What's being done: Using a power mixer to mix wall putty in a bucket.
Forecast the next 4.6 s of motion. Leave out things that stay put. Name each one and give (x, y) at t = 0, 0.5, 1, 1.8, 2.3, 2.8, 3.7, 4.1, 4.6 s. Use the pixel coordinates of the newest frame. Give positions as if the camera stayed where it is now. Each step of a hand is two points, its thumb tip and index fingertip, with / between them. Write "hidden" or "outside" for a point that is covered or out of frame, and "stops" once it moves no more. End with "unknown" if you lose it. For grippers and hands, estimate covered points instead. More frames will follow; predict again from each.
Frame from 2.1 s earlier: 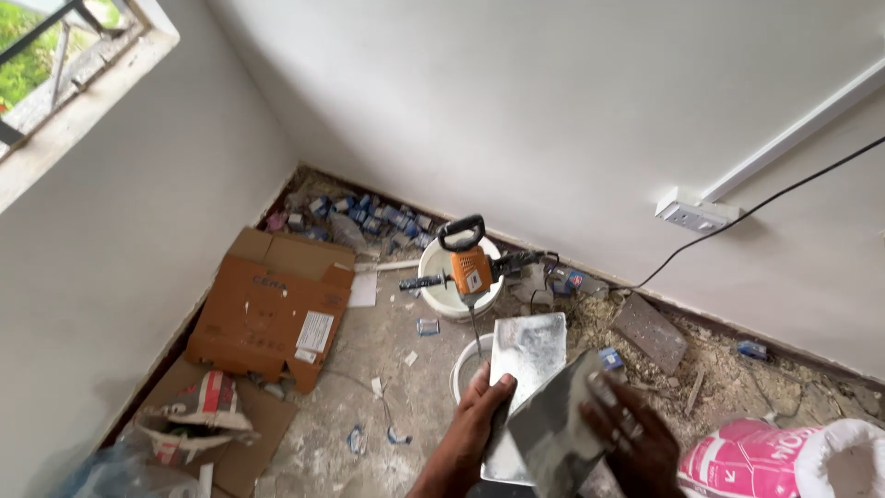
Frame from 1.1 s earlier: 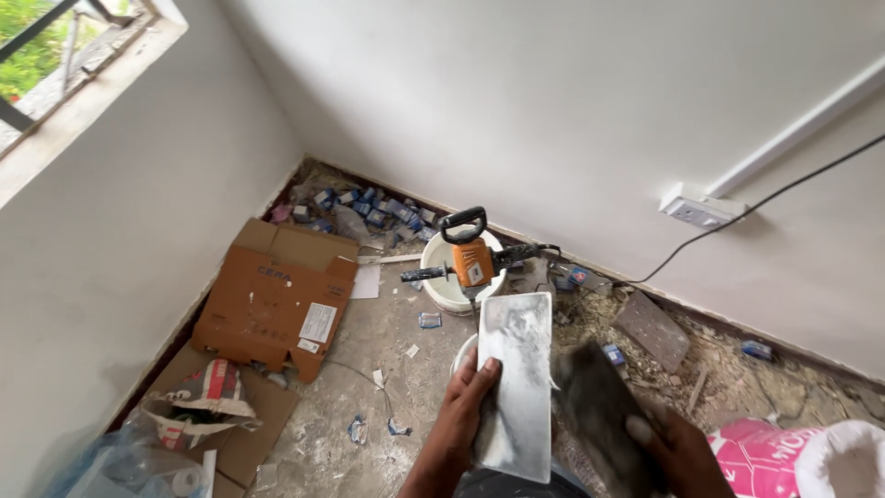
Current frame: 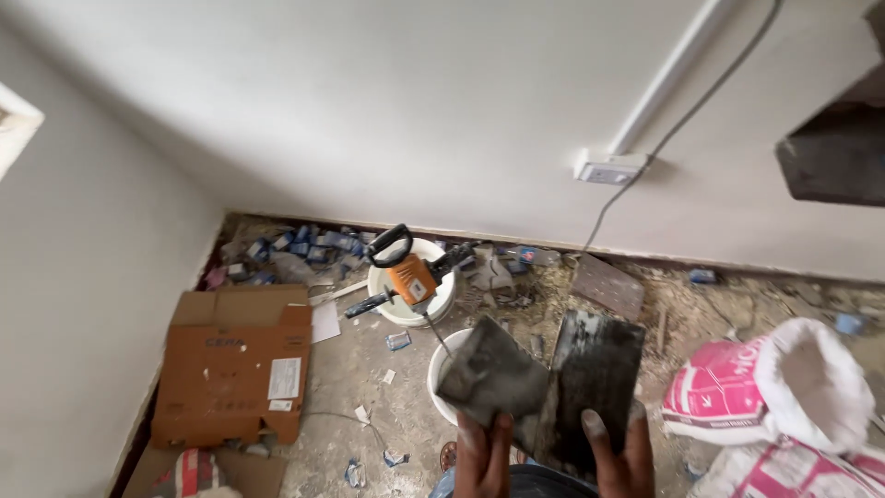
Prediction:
silver putty blade: (492, 376) (489, 385) (485, 394) (466, 458) (452, 471) (468, 432) (442, 425) (439, 415) (445, 434)
dark steel putty blade: (595, 387) (612, 310) (538, 410) (514, 400) (510, 372) (491, 445) (530, 413) (503, 467) (482, 364)
left hand: (499, 421)/(459, 387) (504, 421)/(500, 378) (461, 399)/(459, 377) (444, 438)/(455, 433) (428, 453)/(439, 443) (459, 436)/(464, 419) (418, 404)/(431, 387) (416, 403)/(430, 393) (424, 407)/(440, 402)
right hand: (593, 411)/(605, 384) (610, 341)/(620, 312) (569, 459)/(569, 418) (560, 413)/(537, 394) (550, 395)/(545, 372) (542, 463)/(531, 446) (539, 406)/(540, 381) (552, 464)/(543, 443) (503, 371)/(501, 351)

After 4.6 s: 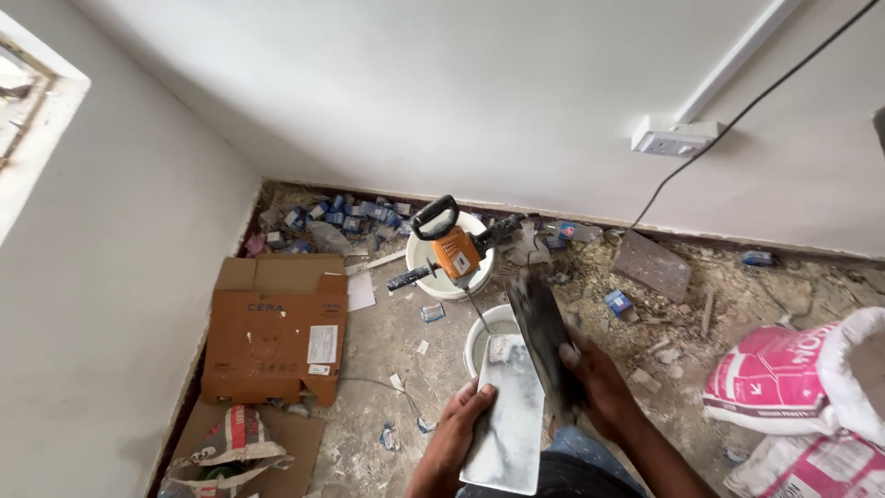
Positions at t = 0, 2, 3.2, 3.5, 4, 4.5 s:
dark steel putty blade: (543, 343) outside hidden hidden hidden hidden
orange power mixer: (455, 253) (455, 253) (455, 253) (455, 253) (470, 290) (538, 364)
left hand: (486, 384)/(500, 379) (797, 273)/(765, 263) (517, 460)/(509, 457) (430, 330)/(418, 307) (435, 309)/(430, 312) (485, 382)/(482, 380)
right hand: (569, 352)/(563, 331) outside (677, 333)/(661, 333) (534, 268)/(530, 247) (506, 279)/(519, 281) (591, 360)/(585, 351)

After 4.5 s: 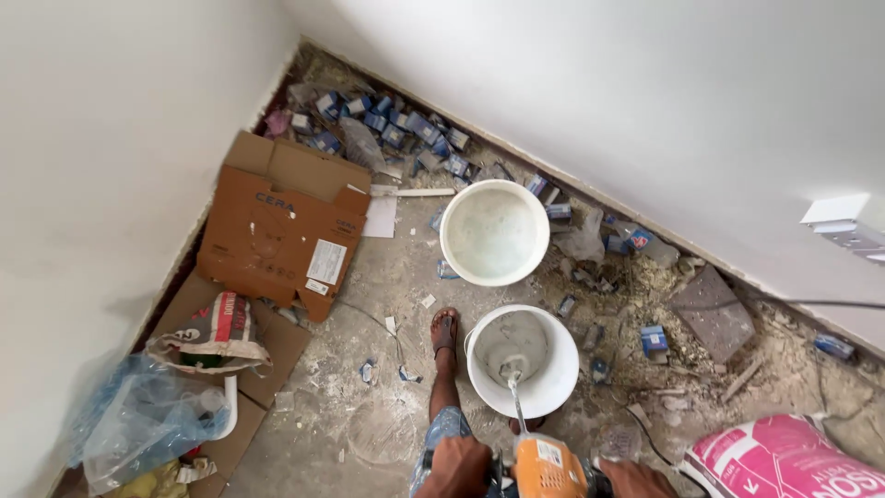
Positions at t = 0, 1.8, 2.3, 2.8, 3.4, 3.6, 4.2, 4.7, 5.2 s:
orange power mixer: (548, 468) (683, 413) (520, 254) (519, 259) outside outside outside (525, 453) (551, 453)
left hand: (478, 473)/(475, 465) (490, 468)/(459, 463) (427, 255)/(426, 252) (430, 257)/(431, 256) outside outside (471, 483)/(466, 470) (461, 439)/(457, 421) (488, 459)/(480, 447)
right hand: (610, 480)/(606, 457) outside/(874, 413) (579, 278)/(582, 266) (567, 283)/(574, 282) outside outside outside (567, 485)/(574, 468) (608, 460)/(607, 450)

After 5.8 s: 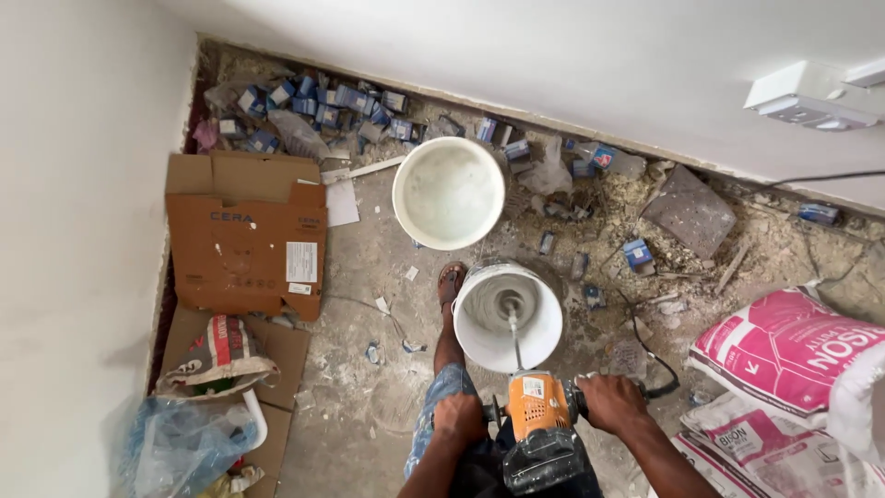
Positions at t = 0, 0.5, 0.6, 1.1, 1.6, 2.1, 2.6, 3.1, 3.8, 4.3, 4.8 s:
orange power mixer: (538, 405) (529, 406) (523, 405) (515, 394) (511, 382) (505, 374) (514, 368) (532, 380) (526, 407) (521, 406) (515, 394)
left hand: (478, 418)/(472, 412) (472, 426)/(460, 410) (467, 425)/(455, 409) (460, 420)/(452, 412) (458, 412)/(453, 409) (459, 413)/(456, 412) (465, 398)/(464, 398) (479, 405)/(473, 402) (472, 421)/(460, 405) (462, 422)/(454, 412) (462, 420)/(454, 415)
right hand: (589, 394)/(586, 384) (572, 403)/(574, 395) (567, 403)/(568, 393) (568, 391)/(561, 380) (569, 358)/(554, 349) (557, 343)/(547, 335) (552, 337)/(553, 332) (583, 362)/(577, 350) (564, 398)/(570, 394) (562, 402)/(561, 393) (564, 381)/(558, 371)

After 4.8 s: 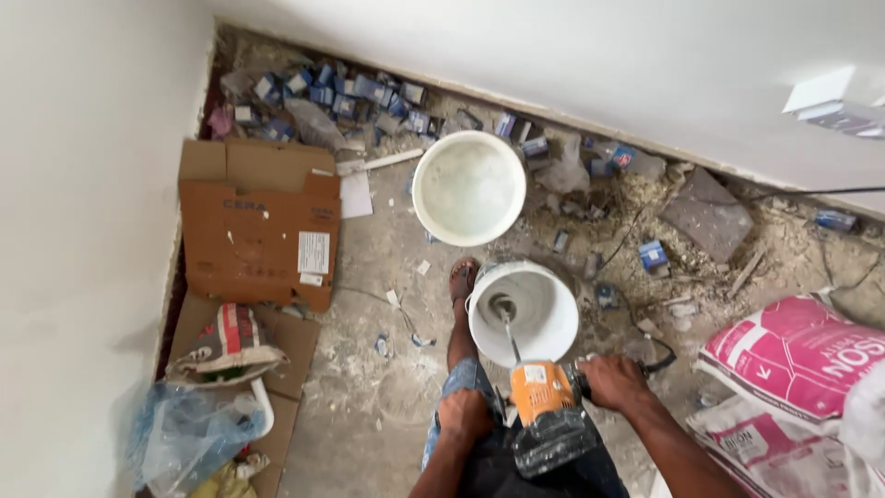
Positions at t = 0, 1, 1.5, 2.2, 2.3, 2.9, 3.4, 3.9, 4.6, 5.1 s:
orange power mixer: (541, 393) (540, 367) (545, 363) (534, 358) (536, 361) (553, 379) (552, 405) (556, 405) (553, 386) (525, 407)
left hand: (486, 419)/(477, 413) (498, 405)/(485, 405) (497, 399)/(494, 398) (493, 398)/(488, 394) (493, 402)/(491, 398) (497, 406)/(494, 404) (494, 420)/(485, 411) (491, 404)/(486, 404) (490, 393)/(483, 389) (467, 381)/(462, 379)
right hand: (592, 381)/(585, 371) (592, 344)/(581, 337) (602, 333)/(590, 330) (587, 331)/(578, 326) (592, 335)/(582, 330) (603, 369)/(601, 360) (600, 405)/(599, 396) (610, 407)/(604, 393) (618, 392)/(607, 380) (580, 421)/(578, 415)

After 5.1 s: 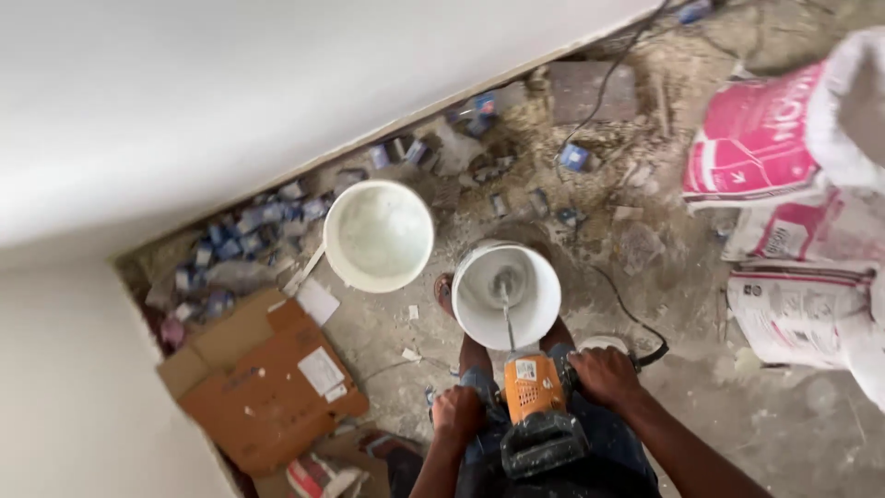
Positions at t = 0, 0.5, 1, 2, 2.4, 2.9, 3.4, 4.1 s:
orange power mixer: (532, 389) (561, 411) (585, 403) (536, 378) (544, 378) (537, 383) (534, 386) (549, 380)
left hand: (474, 403)/(469, 404) (495, 418)/(493, 422) (541, 441)/(527, 435) (495, 418)/(484, 416) (506, 415)/(493, 413) (499, 423)/(486, 421) (496, 429)/(484, 428) (509, 410)/(500, 410)
right hand: (582, 367)/(579, 362) (611, 383)/(609, 379) (636, 380)/(627, 374) (581, 339)/(572, 334) (586, 337)/(578, 332) (581, 346)/(572, 340) (576, 349)/(565, 344) (591, 338)/(585, 334)

